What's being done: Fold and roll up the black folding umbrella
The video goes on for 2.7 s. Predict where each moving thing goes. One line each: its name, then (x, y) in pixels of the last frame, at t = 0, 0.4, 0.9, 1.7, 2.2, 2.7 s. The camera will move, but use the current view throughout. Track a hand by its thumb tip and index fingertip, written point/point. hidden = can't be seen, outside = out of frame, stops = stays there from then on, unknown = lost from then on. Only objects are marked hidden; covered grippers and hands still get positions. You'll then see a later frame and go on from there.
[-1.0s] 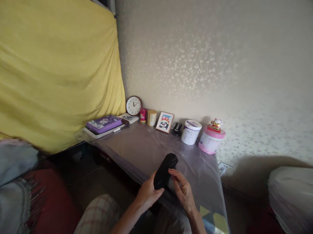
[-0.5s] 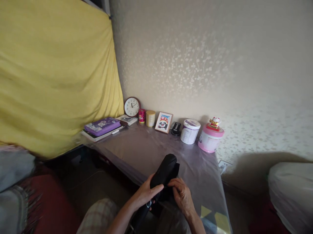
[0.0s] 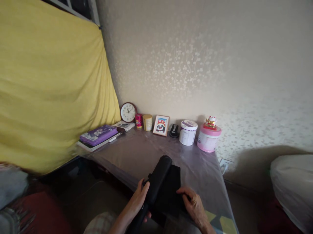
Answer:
black folding umbrella: (157, 183) (159, 183) (155, 180) (155, 179) (154, 180) (157, 168)
left hand: (148, 180)/(145, 179) (147, 206)/(149, 184) (139, 188)/(136, 179) (127, 200)/(141, 176) (127, 200)/(141, 176) (144, 196)/(145, 184)

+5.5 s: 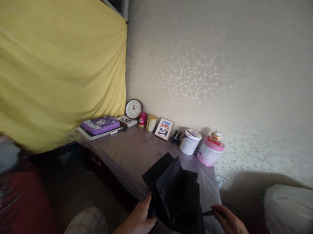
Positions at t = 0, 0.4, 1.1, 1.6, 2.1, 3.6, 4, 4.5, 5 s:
black folding umbrella: (171, 192) (176, 195) (178, 203) (175, 203) (174, 201) (180, 204) (180, 206) (181, 204) (175, 206)
left hand: (155, 218)/(156, 192) (156, 223)/(159, 196) (151, 227)/(158, 196) (152, 230)/(159, 196) (152, 229)/(165, 202) (155, 231)/(162, 201) (156, 233)/(162, 202) (157, 232)/(163, 201) (158, 231)/(159, 201)

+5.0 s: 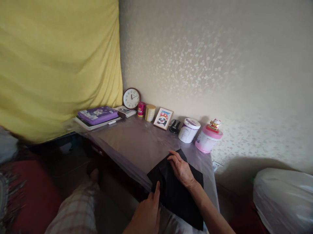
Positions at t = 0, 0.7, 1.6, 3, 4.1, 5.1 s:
black folding umbrella: (174, 187) (171, 183) (172, 183) (173, 181) (171, 182) (169, 180)
left hand: (157, 208)/(159, 183) (153, 211)/(169, 186) (156, 210)/(162, 184) (157, 207)/(158, 182) (152, 195)/(158, 178) (153, 195)/(160, 175)
right hand: (172, 160)/(168, 160) (165, 160)/(162, 161) (174, 164)/(171, 160) (202, 187)/(196, 177) (170, 157)/(167, 156) (169, 167)/(165, 166)

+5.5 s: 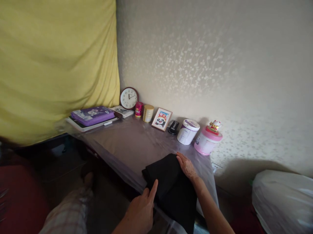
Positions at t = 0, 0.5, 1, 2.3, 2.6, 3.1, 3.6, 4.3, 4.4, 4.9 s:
black folding umbrella: (171, 186) (171, 185) (170, 185) (171, 184) (171, 183) (168, 184) stops
right hand: (178, 157)/(175, 154) (176, 159)/(174, 155) (186, 166)/(182, 162) (198, 206)/(188, 196) (195, 192)/(187, 184) (169, 163)/(163, 161) (163, 162)/(159, 163) (165, 171)/(160, 168) (166, 175)/(161, 172) (179, 159)/(176, 154)

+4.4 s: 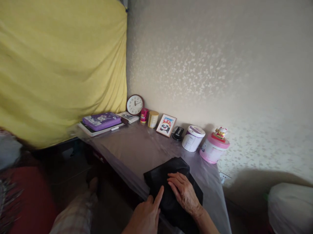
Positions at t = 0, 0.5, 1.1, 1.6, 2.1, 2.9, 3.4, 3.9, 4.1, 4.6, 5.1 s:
right hand: (171, 182)/(166, 179) (184, 166)/(181, 161) (185, 174)/(175, 166) (210, 195)/(203, 187) (206, 215)/(197, 203) (191, 184)/(182, 177) (168, 169)/(163, 167) (165, 168)/(162, 168) (165, 169)/(161, 166) (175, 173)/(171, 167) (171, 167)/(167, 165)

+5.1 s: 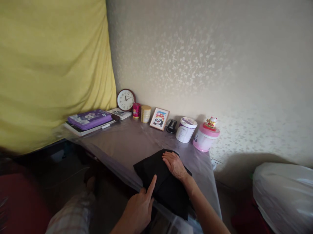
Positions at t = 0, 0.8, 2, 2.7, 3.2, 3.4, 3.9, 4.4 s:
left hand: (151, 198)/(154, 177) (151, 198)/(153, 178) (155, 200)/(154, 181) (152, 204)/(159, 181) (153, 202)/(156, 180) (152, 203)/(156, 180) (153, 203)/(155, 179) (153, 200)/(155, 178)
right hand: (165, 159)/(161, 158) (194, 196)/(185, 186) (165, 161)/(160, 158) (156, 161)/(154, 162) (166, 167)/(162, 164) (171, 155)/(169, 153) (176, 154)/(174, 152) (198, 184)/(192, 177)

